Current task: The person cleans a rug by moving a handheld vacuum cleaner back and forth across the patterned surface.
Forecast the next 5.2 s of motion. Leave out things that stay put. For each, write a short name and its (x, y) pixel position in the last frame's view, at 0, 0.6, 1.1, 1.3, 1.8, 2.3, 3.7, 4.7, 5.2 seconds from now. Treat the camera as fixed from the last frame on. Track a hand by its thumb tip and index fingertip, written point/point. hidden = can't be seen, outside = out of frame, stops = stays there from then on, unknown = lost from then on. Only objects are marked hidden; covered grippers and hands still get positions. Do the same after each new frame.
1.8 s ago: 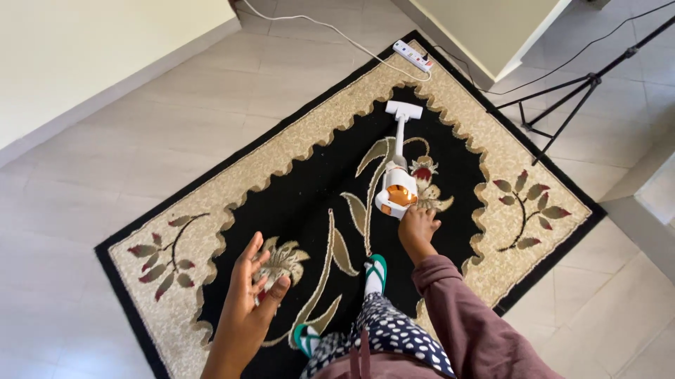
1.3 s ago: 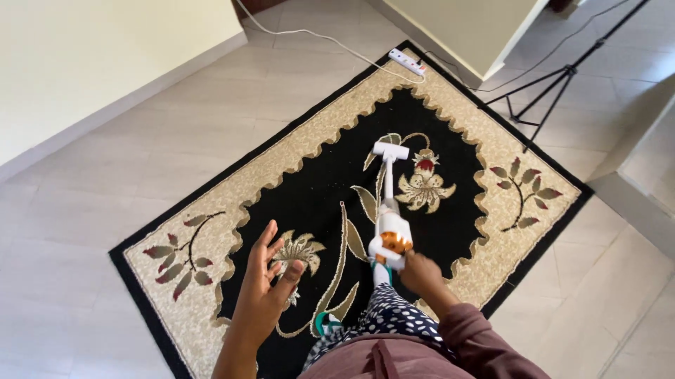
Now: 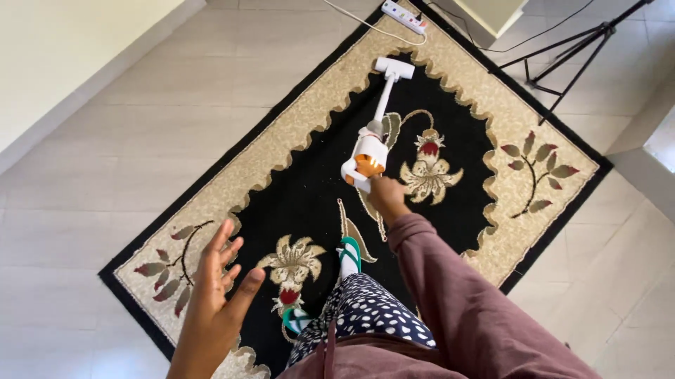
white and orange handheld vacuum cleaner: (370, 143) (340, 230) (335, 244) (343, 213) (361, 149) (323, 159) (340, 136) (244, 223) (193, 275)
left hand: (261, 264)/(227, 221) (205, 364)/(181, 302) (188, 357)/(172, 289) (175, 314)/(163, 247) (186, 236)/(164, 191) (119, 236)/(108, 191) (121, 160)/(120, 124) outside outside
right hand: (370, 198)/(374, 185) (340, 287)/(344, 275) (336, 303)/(340, 290) (343, 272)/(345, 262) (354, 198)/(360, 189) (314, 214)/(323, 202) (338, 183)/(339, 181) (220, 287)/(227, 281) (160, 342)/(165, 336)

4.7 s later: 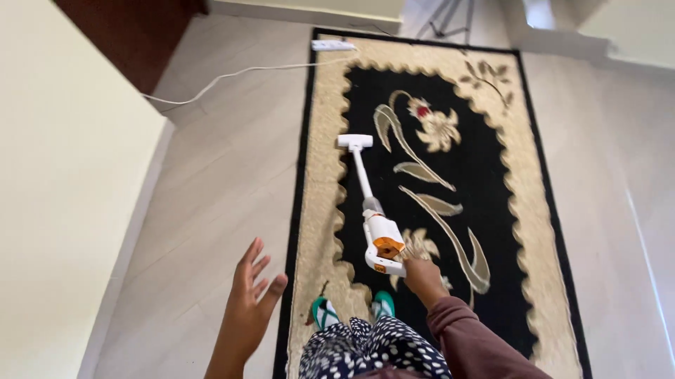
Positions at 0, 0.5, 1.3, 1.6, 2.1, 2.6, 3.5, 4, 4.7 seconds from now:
white and orange handheld vacuum cleaner: (378, 222) (385, 286) (394, 334) (395, 359) outside (396, 374) (388, 373) outside (405, 332)
left hand: (283, 275)/(255, 242) (339, 377)/(311, 315) outside outside outside outside outside outside outside
right hand: (409, 276)/(407, 269) (414, 353)/(412, 347) outside outside outside outside outside outside outside

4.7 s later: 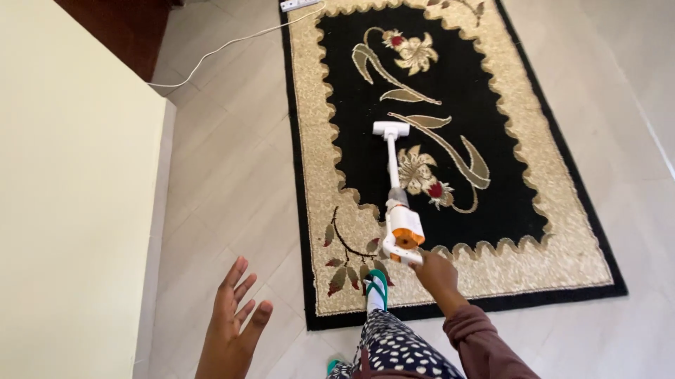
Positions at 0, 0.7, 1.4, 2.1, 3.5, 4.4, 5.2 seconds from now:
white and orange handheld vacuum cleaner: (401, 213) (386, 176) (352, 246) (396, 169) (349, 217) (391, 135) (347, 176)
left hand: (268, 299)/(238, 259) (257, 283)/(230, 250) (230, 292)/(227, 242) (269, 215)/(242, 188) (240, 209)/(238, 174) (285, 158)/(260, 141) (228, 176)/(219, 150)
right hand: (409, 264)/(422, 264) (389, 228)/(401, 219) (346, 310)/(367, 304) (401, 221)/(418, 217) (344, 283)/(365, 279) (397, 178)/(408, 170) (345, 228)/(365, 227)

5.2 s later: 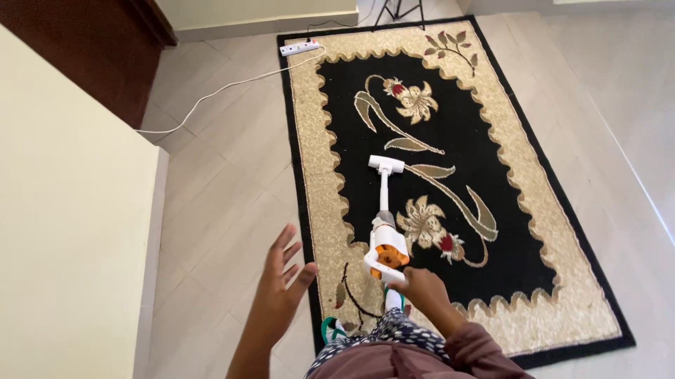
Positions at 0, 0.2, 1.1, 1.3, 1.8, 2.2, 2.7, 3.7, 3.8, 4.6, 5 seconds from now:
white and orange handheld vacuum cleaner: (385, 233) (380, 245) (418, 158) (414, 149) (399, 162) (383, 209) (381, 211) (411, 141) (413, 153) (399, 201) (419, 167)
left hand: (316, 263)/(289, 228) (320, 264)/(298, 224) (350, 179)/(315, 162) (349, 176)/(311, 166) (329, 163)/(299, 148) (282, 178)/(275, 151) (291, 179)/(278, 156) (342, 149)/(313, 133) (341, 141)/(316, 127) (327, 131)/(324, 112) (345, 95)/(334, 83)
right hand: (390, 287)/(407, 285) (381, 304)/(401, 300) (434, 198)/(443, 196) (428, 187)/(441, 184) (408, 199)/(421, 195) (386, 257)/(404, 257) (377, 264)/(392, 262) (410, 175)/(423, 177) (414, 189)/(427, 191) (400, 251)/(413, 253) (420, 206)/(431, 208)

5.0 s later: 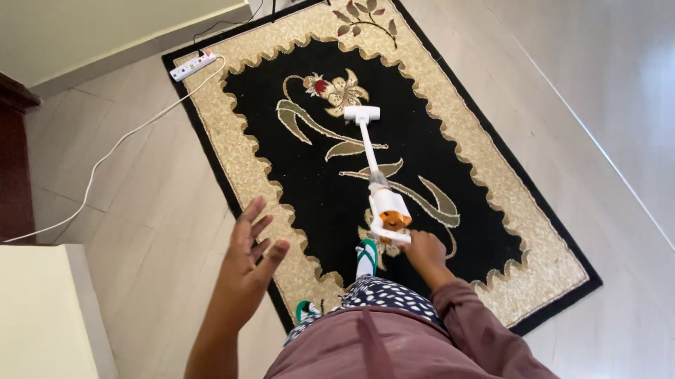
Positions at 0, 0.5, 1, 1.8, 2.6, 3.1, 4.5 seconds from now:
white and orange handheld vacuum cleaner: (384, 197) (381, 136) (377, 165) (359, 208) (374, 127) (368, 142) (373, 104)
left hand: (284, 240)/(260, 199) (286, 208)/(249, 187) (270, 239)/(237, 202) (247, 205)/(237, 168) (282, 190)/(247, 167) (288, 124)/(266, 95) (291, 63)/(262, 49)
right hand: (399, 244)/(410, 241) (392, 174)/(406, 172) (387, 205)/(401, 203) (367, 263)/(381, 261) (382, 169)/(393, 166) (374, 180)/(386, 179) (388, 137)/(396, 134)

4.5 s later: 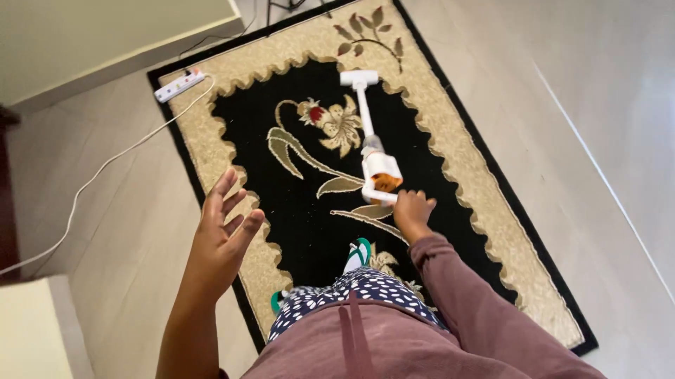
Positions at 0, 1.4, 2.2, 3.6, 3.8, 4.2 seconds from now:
white and orange handheld vacuum cleaner: (378, 162) (381, 217) (401, 145) (393, 202) (392, 182) (390, 153)
left hand: (263, 211)/(231, 171) (300, 275)/(284, 218) (457, 202)/(442, 181) (478, 279)/(475, 272) (482, 237)/(474, 230) (477, 182)/(469, 178)
right hand: (391, 203)/(401, 200) (392, 268)/(403, 263) (409, 195)/(415, 186) (420, 255)/(430, 240) (428, 227)/(435, 214) (427, 200)/(429, 190)

